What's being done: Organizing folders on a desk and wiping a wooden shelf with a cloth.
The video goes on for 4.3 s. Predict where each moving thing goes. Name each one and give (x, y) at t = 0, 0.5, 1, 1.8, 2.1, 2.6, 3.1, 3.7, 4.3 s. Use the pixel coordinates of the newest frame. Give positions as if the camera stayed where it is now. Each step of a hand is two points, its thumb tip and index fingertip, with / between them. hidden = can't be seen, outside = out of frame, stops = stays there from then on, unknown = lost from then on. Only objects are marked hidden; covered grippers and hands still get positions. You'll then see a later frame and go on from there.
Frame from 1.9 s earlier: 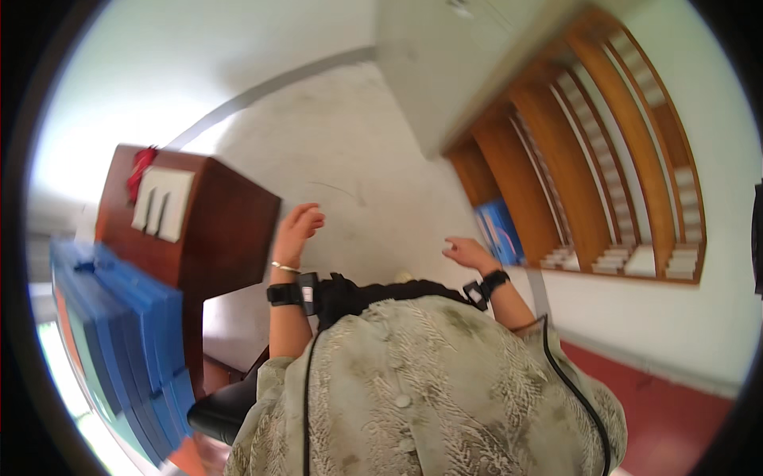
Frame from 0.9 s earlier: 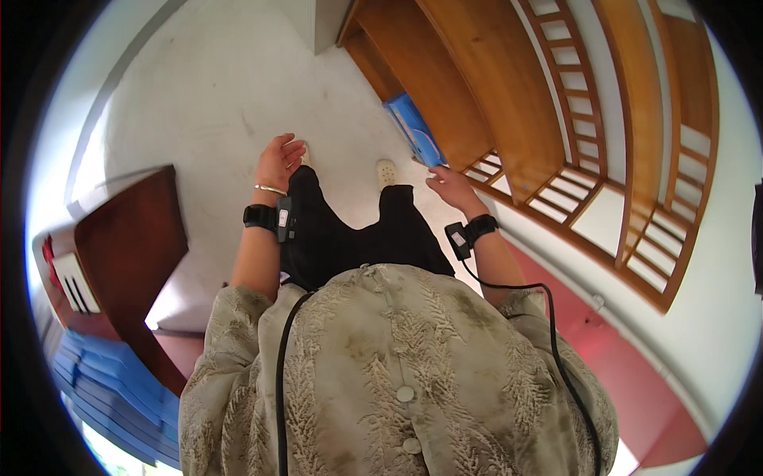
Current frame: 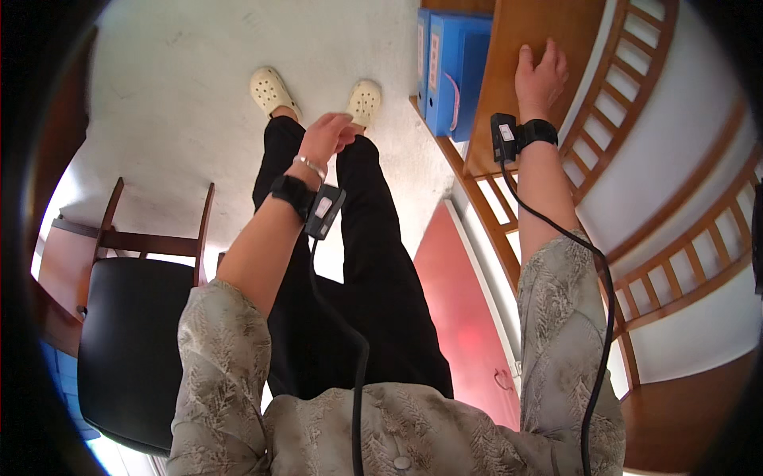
stack of blue file boxes with pink label strip: (454, 74) (454, 74) (459, 58) (466, 73) stops
left hand: (346, 112)/(353, 114) (447, 128)/(445, 115) (462, 113)/(475, 104) (469, 59)/(475, 34) (449, 70)/(441, 55) (449, 48)/(438, 27) (448, 57)/(430, 32) (446, 68)/(431, 42) (424, 97)/(407, 76)

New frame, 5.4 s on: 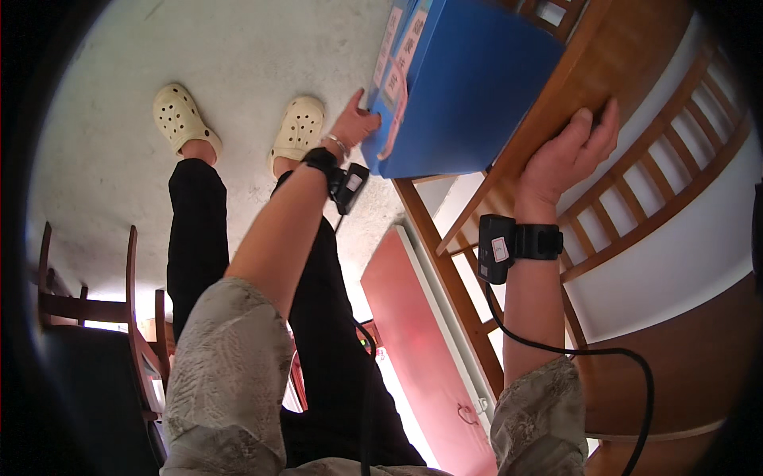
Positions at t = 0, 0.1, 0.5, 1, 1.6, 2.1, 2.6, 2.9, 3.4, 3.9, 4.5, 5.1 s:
stack of blue file boxes with pink label strip: (459, 90) (448, 85) (372, 67) (358, 75) (348, 95) (253, 120) (150, 445) hidden hidden hidden hidden hidden
left hand: (383, 115)/(361, 86) (367, 96)/(345, 70) (286, 36)/(284, 23) (270, 40)/(281, 31) (257, 50)/(280, 40) (164, 187)/(168, 167) (173, 369)/(184, 348) outside/(212, 467) unknown
right hand: (589, 110)/(612, 97) (587, 108)/(611, 96) (496, 156)/(553, 115) (419, 112)/(391, 102) (377, 115)/(370, 106) (365, 146)/(336, 131) (379, 343)/(324, 295) outside unknown

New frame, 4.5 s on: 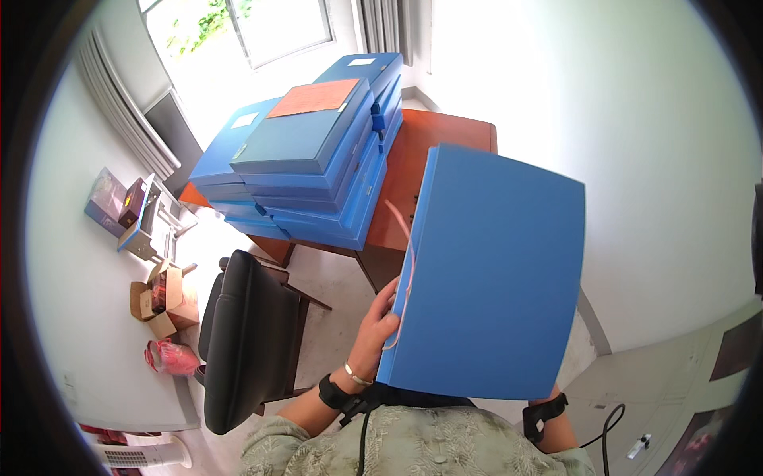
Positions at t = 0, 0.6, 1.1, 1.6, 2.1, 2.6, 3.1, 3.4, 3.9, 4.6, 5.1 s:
stack of blue file boxes with pink label strip: (489, 274) (419, 147) (294, 81) (269, 91) (251, 84) (254, 69) (271, 44) (271, 44) (271, 44) (271, 44) hidden
red cloth with green trim: (481, 164) (481, 164) (481, 164) (481, 164) (481, 164) (481, 164) (481, 164) (481, 164) (481, 164) (539, 253) (474, 422)
left hand: (395, 313)/(400, 277) (246, 104)/(293, 108) (177, 87)/(207, 90) (175, 98)/(203, 103) (186, 104)/(187, 86) (185, 90)/(198, 88) (337, 216)/(360, 178) (414, 211)/(414, 200) (405, 227)/(402, 215) (400, 228)/(397, 216) (405, 208)/(400, 197)
right hand: (544, 336)/(525, 333) (557, 192)/(527, 191) (337, 52)/(329, 73) (279, 36)/outside (250, 74)/outside (274, 59)/outside (476, 122)/(482, 120) (509, 184)/(510, 183) (509, 184)/(502, 176) (559, 234)/(559, 225) (495, 426)/(499, 421)

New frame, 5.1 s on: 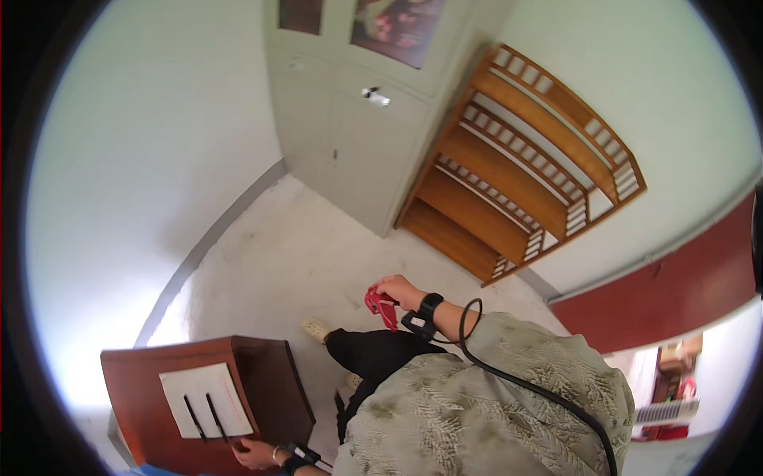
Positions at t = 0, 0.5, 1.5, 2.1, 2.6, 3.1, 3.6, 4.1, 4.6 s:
red cloth with green trim: (381, 306) (432, 327) (559, 203) (587, 56) (540, 66) (618, 137) (627, 151) (643, 159) (640, 183)
left hand: (240, 441)/(232, 448) (403, 317)/(390, 290) (557, 221)/(562, 210) (513, 96)/(514, 90) (506, 99)/(506, 93) stops
right hand: (377, 289)/(372, 287) (428, 312)/(413, 313) (561, 208)/(550, 206) (576, 56)/(577, 59) (525, 73)/(527, 55) (614, 149)/(618, 130) (634, 161)/(635, 151) (645, 171)/(645, 165) (647, 199)/(651, 180)

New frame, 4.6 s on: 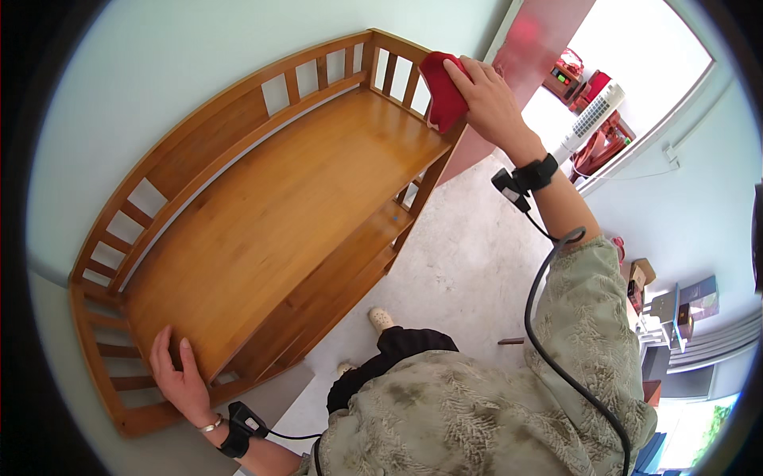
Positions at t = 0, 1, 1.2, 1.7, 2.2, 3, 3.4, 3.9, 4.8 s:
red cloth with green trim: (445, 89) (349, 93) (352, 104) (331, 104) (312, 112) (284, 195) (292, 219) (314, 129) (392, 144)
right hand: (468, 91)/(450, 56) (360, 75)/(359, 73) (364, 81)/(360, 79) (339, 83)/(340, 83) (317, 95)/(311, 89) (295, 193)/(266, 176) (307, 231)/(267, 192) (307, 132)/(301, 114) (397, 142)/(389, 120)

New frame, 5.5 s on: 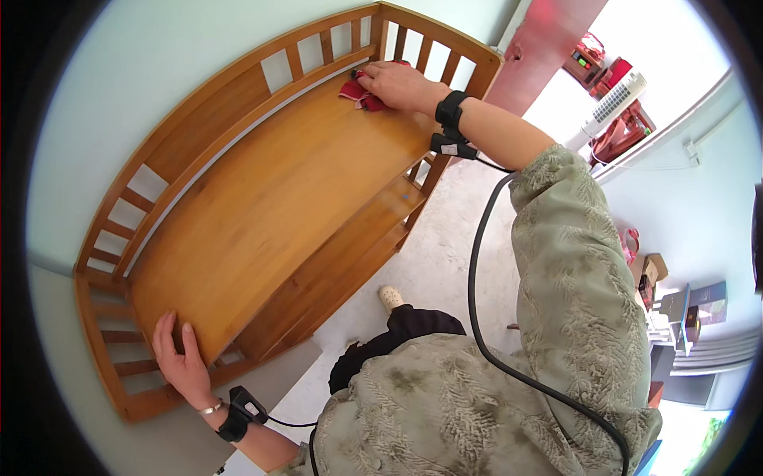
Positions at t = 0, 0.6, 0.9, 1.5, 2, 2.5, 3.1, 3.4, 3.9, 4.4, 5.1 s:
red cloth with green trim: (366, 90) (364, 82) (387, 87) (280, 244) (247, 159) (147, 286) (198, 347) (303, 231) (345, 130) (188, 309) (364, 94)
left hand: (182, 324)/(171, 313) (182, 323)/(171, 312) (181, 323)/(171, 312) (188, 322)/(175, 314) (177, 324)/(154, 315) (175, 330)/(149, 325) (156, 363)/(146, 338) (154, 348)/(152, 331) (163, 333)/(163, 325) (160, 334)/(157, 326) (163, 332)/(163, 328)
right hand: (375, 85)/(365, 78) (379, 75)/(382, 75) (399, 79)/(401, 77) (285, 234)/(261, 195) (242, 162)/(248, 129) (147, 292)/(142, 258) (228, 352)/(194, 335) (309, 224)/(292, 184) (336, 134)/(332, 103) (202, 342)/(168, 305) (357, 98)/(355, 76)

